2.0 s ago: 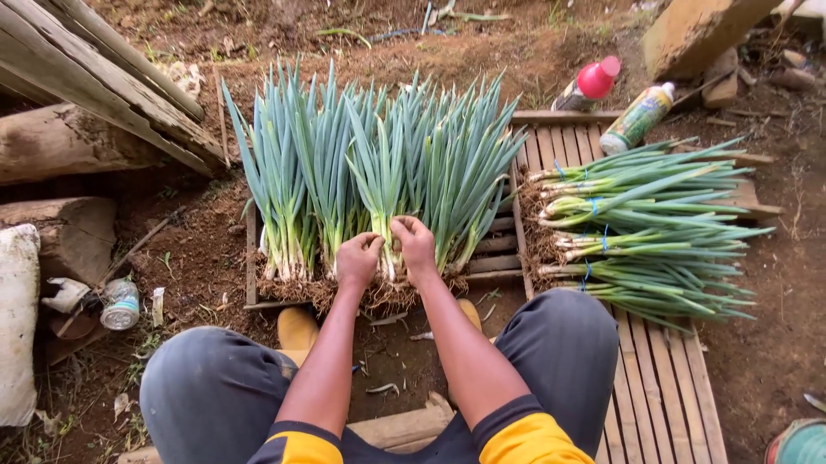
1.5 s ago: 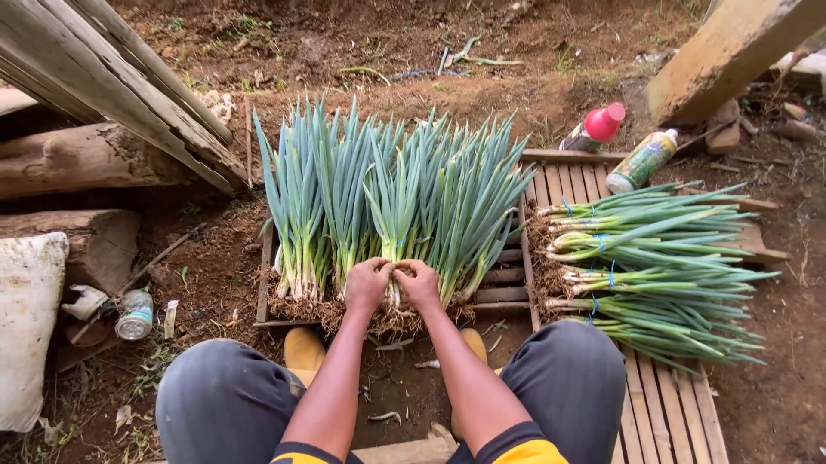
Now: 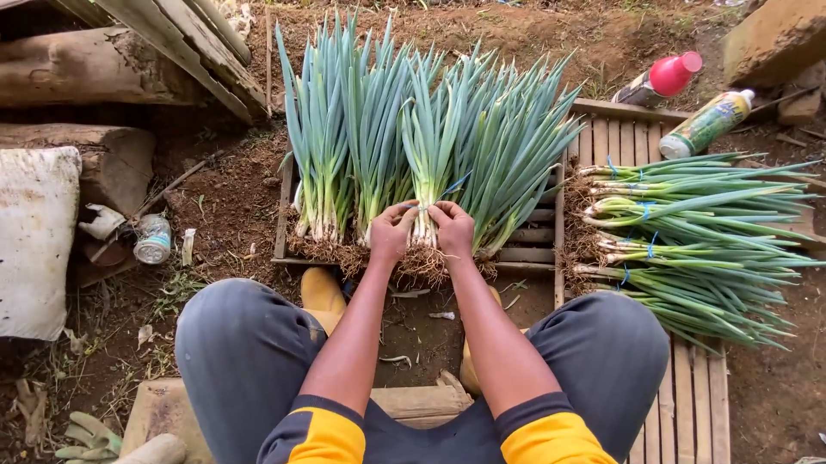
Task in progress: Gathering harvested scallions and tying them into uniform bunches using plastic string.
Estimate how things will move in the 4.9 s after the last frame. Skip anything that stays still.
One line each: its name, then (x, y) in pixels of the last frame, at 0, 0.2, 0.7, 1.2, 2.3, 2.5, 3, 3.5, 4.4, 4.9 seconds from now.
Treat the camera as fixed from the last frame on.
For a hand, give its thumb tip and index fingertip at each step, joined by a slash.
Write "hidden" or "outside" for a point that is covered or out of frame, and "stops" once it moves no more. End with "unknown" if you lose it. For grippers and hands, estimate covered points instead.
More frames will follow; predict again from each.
bunch of scallions: (430, 161) (428, 164) (424, 165) (425, 170) (425, 180) (424, 181) (424, 176) stops
blue plastic string: (452, 188) (449, 195) hidden hidden (405, 249) (405, 250) (416, 237) (419, 238) hidden hidden
left hand: (418, 211)/(417, 203) (410, 214)/(415, 213) (406, 220)/(407, 218) (409, 229)/(408, 229) (411, 247)/(412, 245) (409, 249)/(412, 246) (411, 240)/(415, 234) (415, 243)/(417, 237) (418, 241)/(417, 241) (418, 233)/(419, 233)
right hand: (423, 210)/(426, 207) (424, 211)/(426, 208) (420, 216)/(419, 213) (417, 233)/(414, 231) (415, 241)/(414, 238) (413, 244)/(415, 240) (418, 242)/(416, 237) (423, 244)/(417, 240) (428, 239)/(423, 235) (426, 231)/(421, 233)

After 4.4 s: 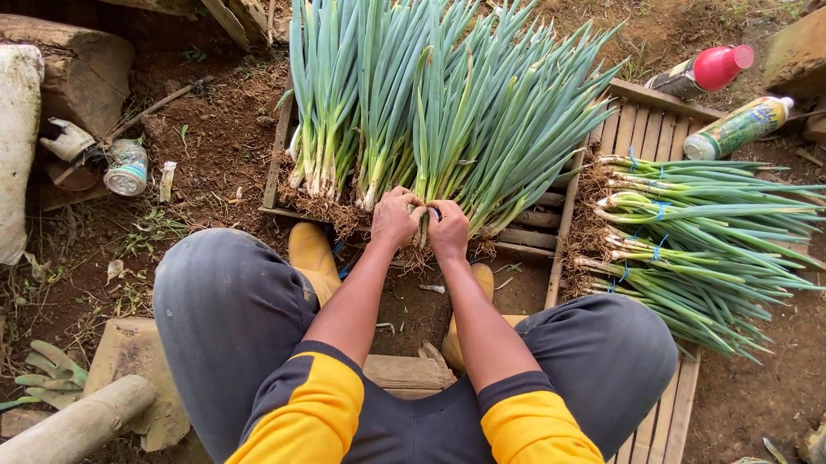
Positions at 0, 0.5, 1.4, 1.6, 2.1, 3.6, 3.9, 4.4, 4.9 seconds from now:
bunch of scallions: (440, 139) (438, 133) (437, 134) (436, 136) (438, 138) (439, 140) (438, 140) (451, 130) (557, 135)
blue plastic string: hidden hidden hidden hidden hidden (421, 207) (420, 206) (426, 198) (485, 195)
left hand: (421, 209)/(421, 209) (423, 201)/(424, 201) (424, 201)/(428, 199) (423, 200)/(426, 199) (423, 202)/(422, 203) (400, 201)/(399, 194) (435, 230)/(408, 204) (434, 228)/(421, 197) (485, 236)/(468, 183)
right hand: (432, 209)/(428, 204) (432, 200)/(425, 201) (431, 198)/(429, 200) (432, 198)/(429, 199) (428, 198)/(427, 196) (448, 209)/(442, 206) (457, 209)/(440, 209) (470, 182)/(454, 183) (495, 160)/(501, 158)

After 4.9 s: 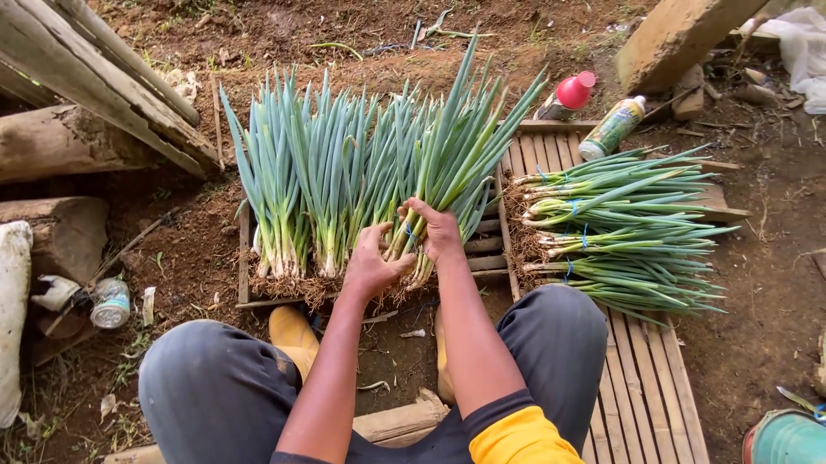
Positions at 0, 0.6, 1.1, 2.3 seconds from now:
bunch of scallions: (445, 170) (477, 169) (466, 151) (483, 153)
blue plastic string: (409, 231) (418, 207) (415, 205) (425, 203)
left hand: (415, 261)/(391, 224) (351, 213)/(375, 207) (362, 221)/(377, 214) (368, 215)/(385, 211)
right hand: (410, 202)/(417, 200) (429, 185)/(439, 181) (419, 184)/(423, 169) (442, 179)/(431, 170)

